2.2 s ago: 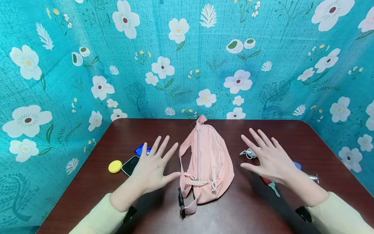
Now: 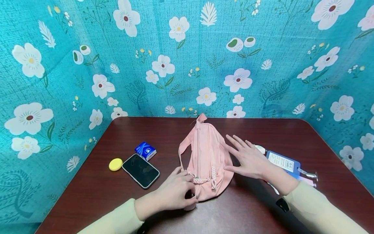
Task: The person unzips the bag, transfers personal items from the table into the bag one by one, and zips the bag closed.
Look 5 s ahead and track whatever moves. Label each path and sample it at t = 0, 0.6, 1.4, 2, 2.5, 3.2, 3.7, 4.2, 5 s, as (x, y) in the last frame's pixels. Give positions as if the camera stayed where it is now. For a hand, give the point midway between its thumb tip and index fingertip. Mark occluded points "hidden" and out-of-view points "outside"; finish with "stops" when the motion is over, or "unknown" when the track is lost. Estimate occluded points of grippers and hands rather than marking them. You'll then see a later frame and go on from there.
pink waist bag: (208, 161) (208, 160) (208, 155) (207, 152) (208, 150) (210, 151) (210, 151) (212, 150) (214, 152)
left hand: (197, 199) (196, 198) (192, 186) (190, 180) (190, 177) (191, 175) (196, 174) (195, 168) (193, 168)

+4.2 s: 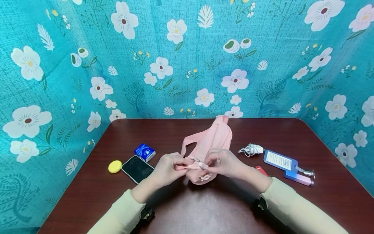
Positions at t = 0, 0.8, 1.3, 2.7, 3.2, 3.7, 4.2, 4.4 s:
pink waist bag: (212, 150) (213, 152) (213, 152) (211, 154) (210, 156) (210, 158) stops
left hand: (195, 168) (193, 168) (193, 168) (192, 176) (192, 177) (193, 179) (191, 184) (190, 184)
right hand: (207, 169) (205, 165) (202, 168) (209, 160) (214, 154) (223, 142) (231, 131) (234, 127)

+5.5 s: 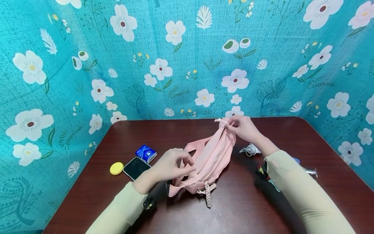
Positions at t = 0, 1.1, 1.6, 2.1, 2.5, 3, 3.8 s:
left hand: (197, 169) (201, 167) (201, 166) (201, 167) (202, 166) (204, 157) (207, 151)
right hand: (230, 126) (231, 127) (232, 137) (219, 150) (221, 157) stops

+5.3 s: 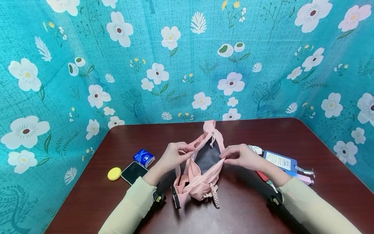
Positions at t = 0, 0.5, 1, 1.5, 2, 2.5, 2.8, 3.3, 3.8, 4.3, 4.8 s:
white charger with wrapped cable: (255, 150) (255, 150) (255, 150) (255, 150) (249, 151) (250, 151) (251, 148) (245, 141) (234, 143) (223, 145) (216, 149)
right hand: (226, 161) (236, 149) (252, 145) (254, 149) (253, 151) (253, 150) (254, 147) (248, 141) (237, 143) (224, 146) (217, 148)

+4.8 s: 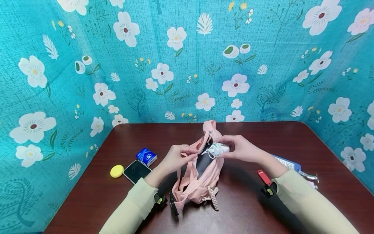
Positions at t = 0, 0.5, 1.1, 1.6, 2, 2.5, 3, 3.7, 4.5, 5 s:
white charger with wrapped cable: (219, 150) (216, 154) (211, 160) (208, 162) (205, 161) stops
right hand: (220, 150) (218, 154) (212, 160) (213, 161) (212, 159) (219, 153) (238, 157) (265, 171) (274, 185) (271, 185)

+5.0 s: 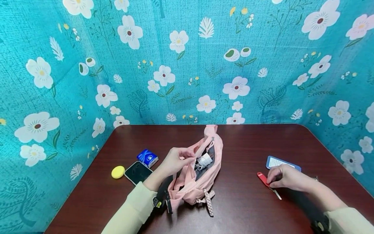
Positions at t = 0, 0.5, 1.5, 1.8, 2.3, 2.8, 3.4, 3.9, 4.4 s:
key with red tag: (268, 184) (268, 184) (260, 174) (255, 169) (239, 163) (228, 157) (213, 155) (203, 165) (199, 170)
right hand: (271, 187) (273, 186) (265, 173) (259, 168) (244, 161) (233, 153) (219, 150) (207, 161) (204, 167)

